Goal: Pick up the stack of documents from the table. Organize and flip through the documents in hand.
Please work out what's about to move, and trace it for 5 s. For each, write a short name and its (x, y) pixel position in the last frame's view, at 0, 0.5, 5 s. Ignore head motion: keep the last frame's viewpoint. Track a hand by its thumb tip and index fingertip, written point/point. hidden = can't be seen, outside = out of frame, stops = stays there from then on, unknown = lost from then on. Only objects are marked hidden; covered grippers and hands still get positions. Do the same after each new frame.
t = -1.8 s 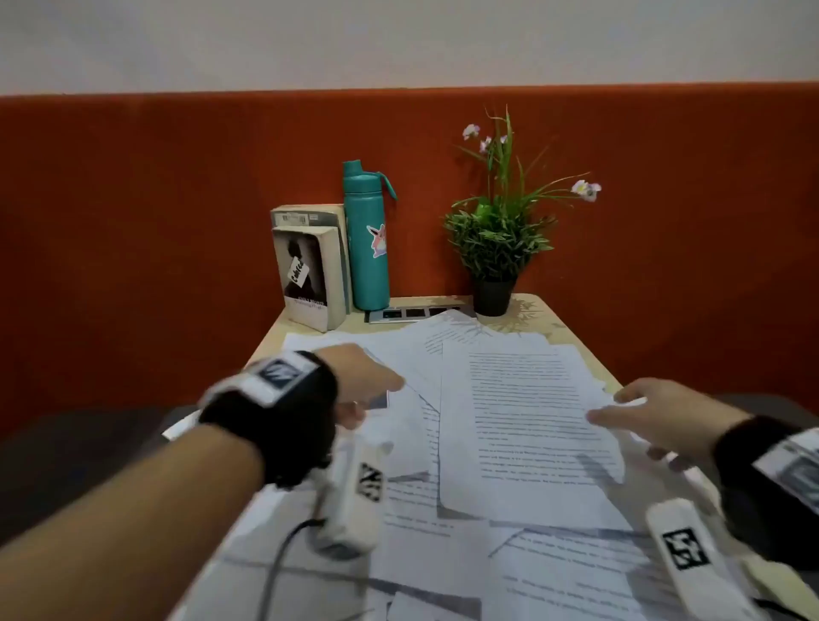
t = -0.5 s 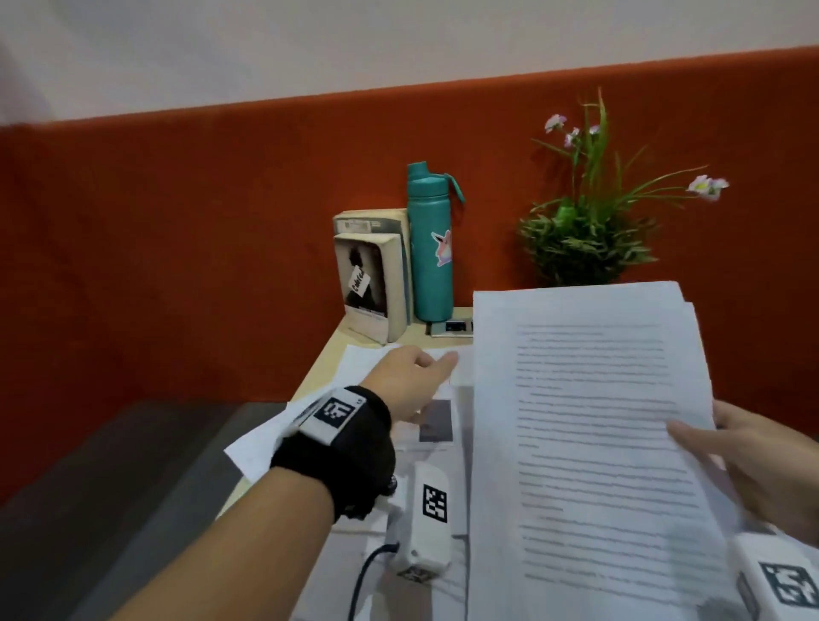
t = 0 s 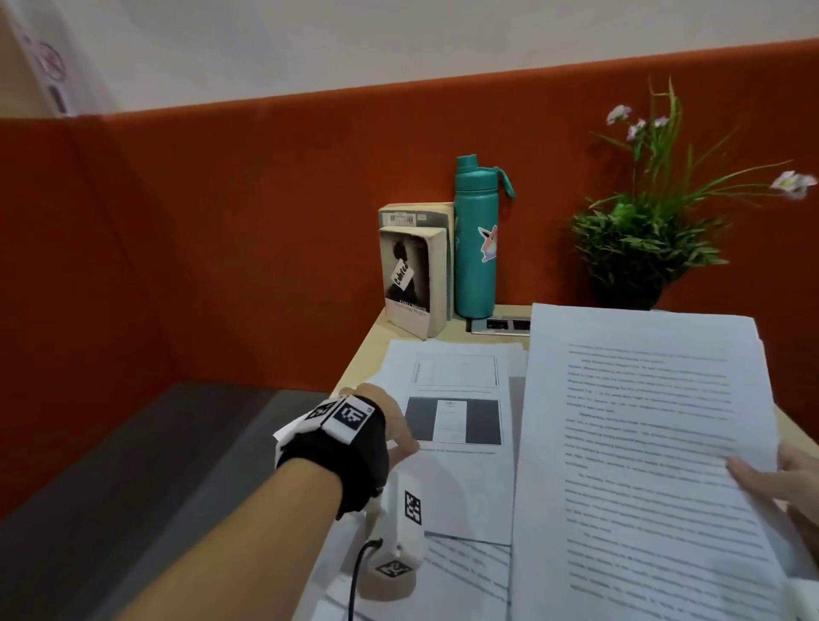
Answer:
stack of printed white documents: (650, 474) (642, 479) (675, 409)
left hand: (416, 433)/(378, 417) (409, 427)/(395, 409) (415, 347)/(408, 340)
right hand: (723, 473)/(702, 458) (725, 473)/(702, 461) (675, 417)/(655, 391)

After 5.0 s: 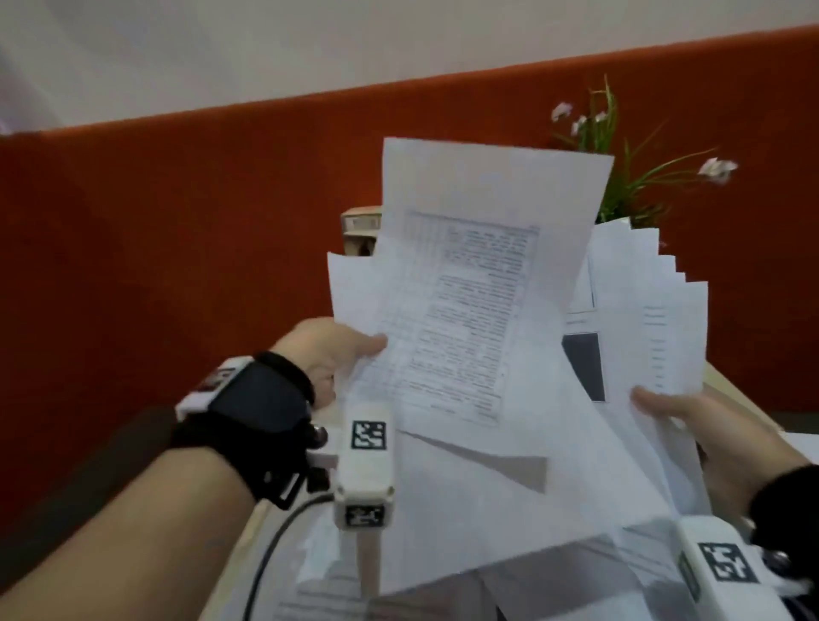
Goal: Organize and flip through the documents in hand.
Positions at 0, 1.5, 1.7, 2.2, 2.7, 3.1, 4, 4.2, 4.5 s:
stack of printed white documents: (627, 384) hidden hidden hidden hidden (508, 345) (450, 388) (348, 408) (350, 391)

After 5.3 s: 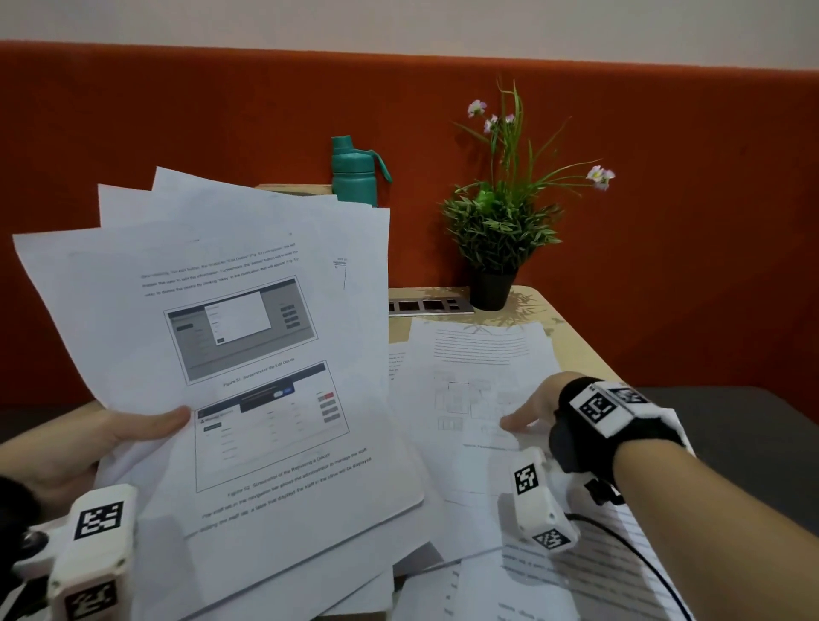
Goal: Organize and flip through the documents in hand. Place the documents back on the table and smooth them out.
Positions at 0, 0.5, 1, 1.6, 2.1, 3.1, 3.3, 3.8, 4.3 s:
stack of printed white documents: (256, 384) (268, 365) (304, 404) (381, 399) (371, 410) (510, 218) (580, 250) (608, 328) (504, 383)
left hand: (203, 427)/(225, 426) (209, 423)/(237, 415) (248, 427)/(255, 417) (275, 426)/(277, 419) (309, 423)/(311, 389) (335, 380)/(330, 412) (491, 490)/(441, 503) (369, 452)/(358, 437) (263, 318)/(274, 303)
right hand: (501, 422)/(535, 428) (527, 428)/(534, 415) (600, 275)/(604, 276) (496, 389)/(492, 384) (448, 409)/(451, 398) (559, 235)/(548, 239) (626, 271)/(630, 301) (672, 357)/(641, 353) (537, 381)/(530, 361)

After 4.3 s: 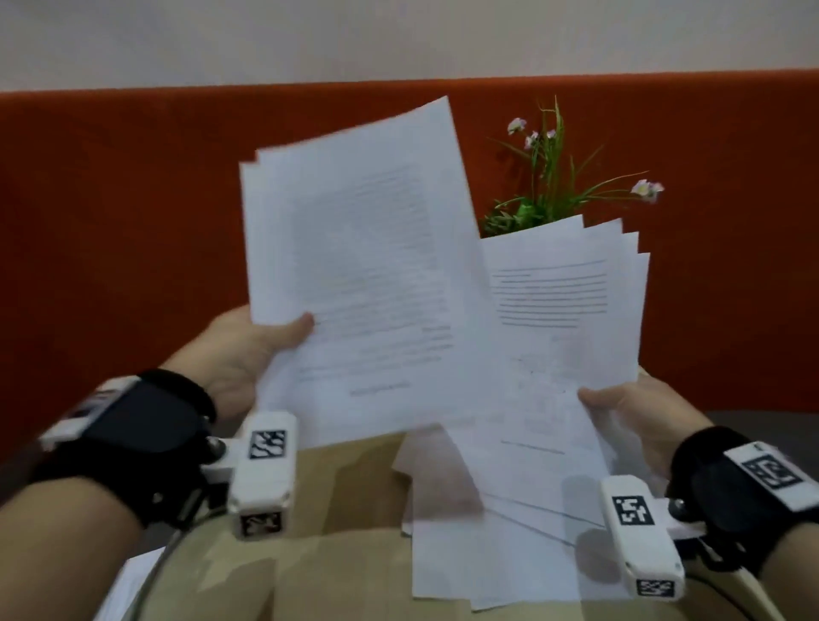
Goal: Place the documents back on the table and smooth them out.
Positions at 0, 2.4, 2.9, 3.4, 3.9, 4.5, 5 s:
stack of printed white documents: (544, 397) hidden hidden hidden (413, 436) (421, 418) (429, 210)

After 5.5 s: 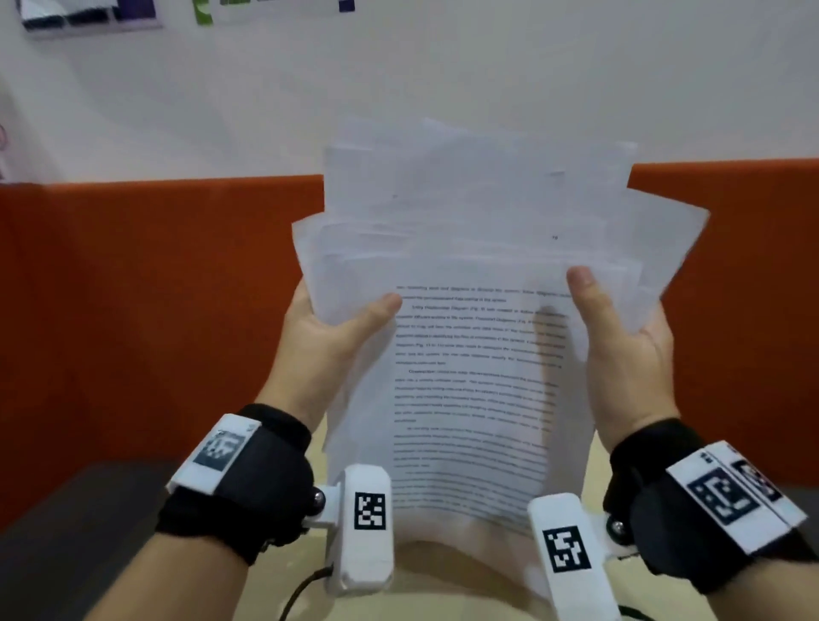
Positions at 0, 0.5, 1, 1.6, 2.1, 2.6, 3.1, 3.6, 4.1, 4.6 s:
stack of printed white documents: (473, 352) (458, 361) (457, 362) (456, 351) (438, 350) (435, 418) (425, 417) (423, 418) (425, 412) (443, 347)
left hand: (404, 299)/(379, 263) (389, 323)/(370, 291) (512, 281)/(493, 151) (400, 258)/(404, 237) (310, 312)/(311, 275) (338, 412)/(312, 359) (324, 415)/(321, 389) (328, 400)/(297, 359) (319, 389)/(314, 379) (401, 267)/(391, 257)
right hand: (584, 270)/(585, 263) (516, 318)/(533, 292) (504, 343)/(506, 319) (558, 361)/(640, 332) (568, 326)/(590, 311) (540, 419)/(552, 376) (519, 408)/(527, 378) (531, 378)/(538, 363) (531, 380)/(539, 372) (477, 323)/(490, 293)

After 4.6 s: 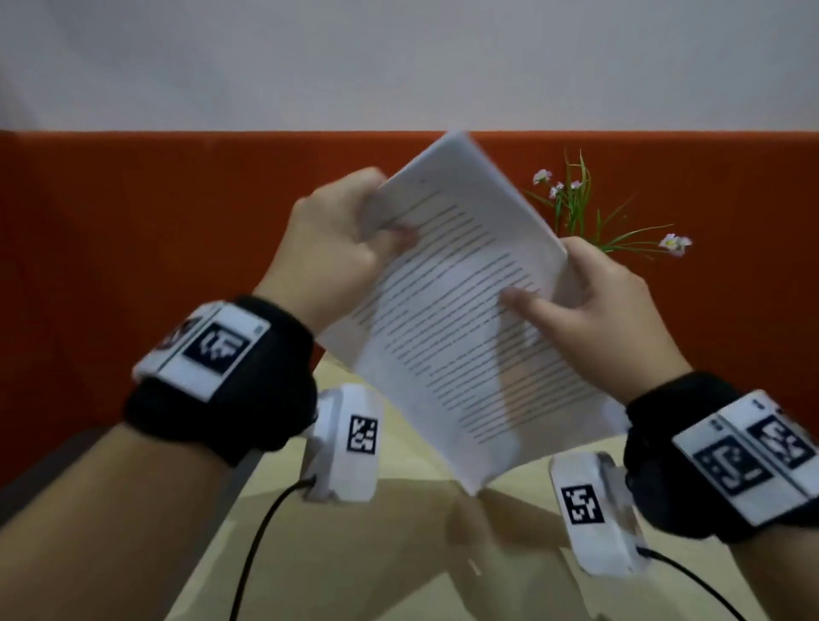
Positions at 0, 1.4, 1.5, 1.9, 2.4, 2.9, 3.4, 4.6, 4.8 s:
stack of printed white documents: (461, 320) (491, 361) (495, 348) (491, 349) (500, 337) (492, 365) (486, 394) (494, 365) (497, 339)
left hand: (419, 227)/(407, 216) (420, 363)/(414, 337) (415, 353)/(408, 328) (409, 353)/(414, 337) (372, 308)/(279, 268) (376, 344)/(368, 324) (374, 375)/(371, 358) (403, 369)/(407, 354) (392, 355)/(400, 343)
right hand: (500, 294)/(515, 262) (554, 353)/(556, 326) (560, 343)/(563, 316) (581, 298)/(696, 205) (610, 297)/(610, 280) (599, 359)/(599, 341) (585, 396)/(588, 378) (554, 380)/(558, 366) (575, 361)/(574, 349)

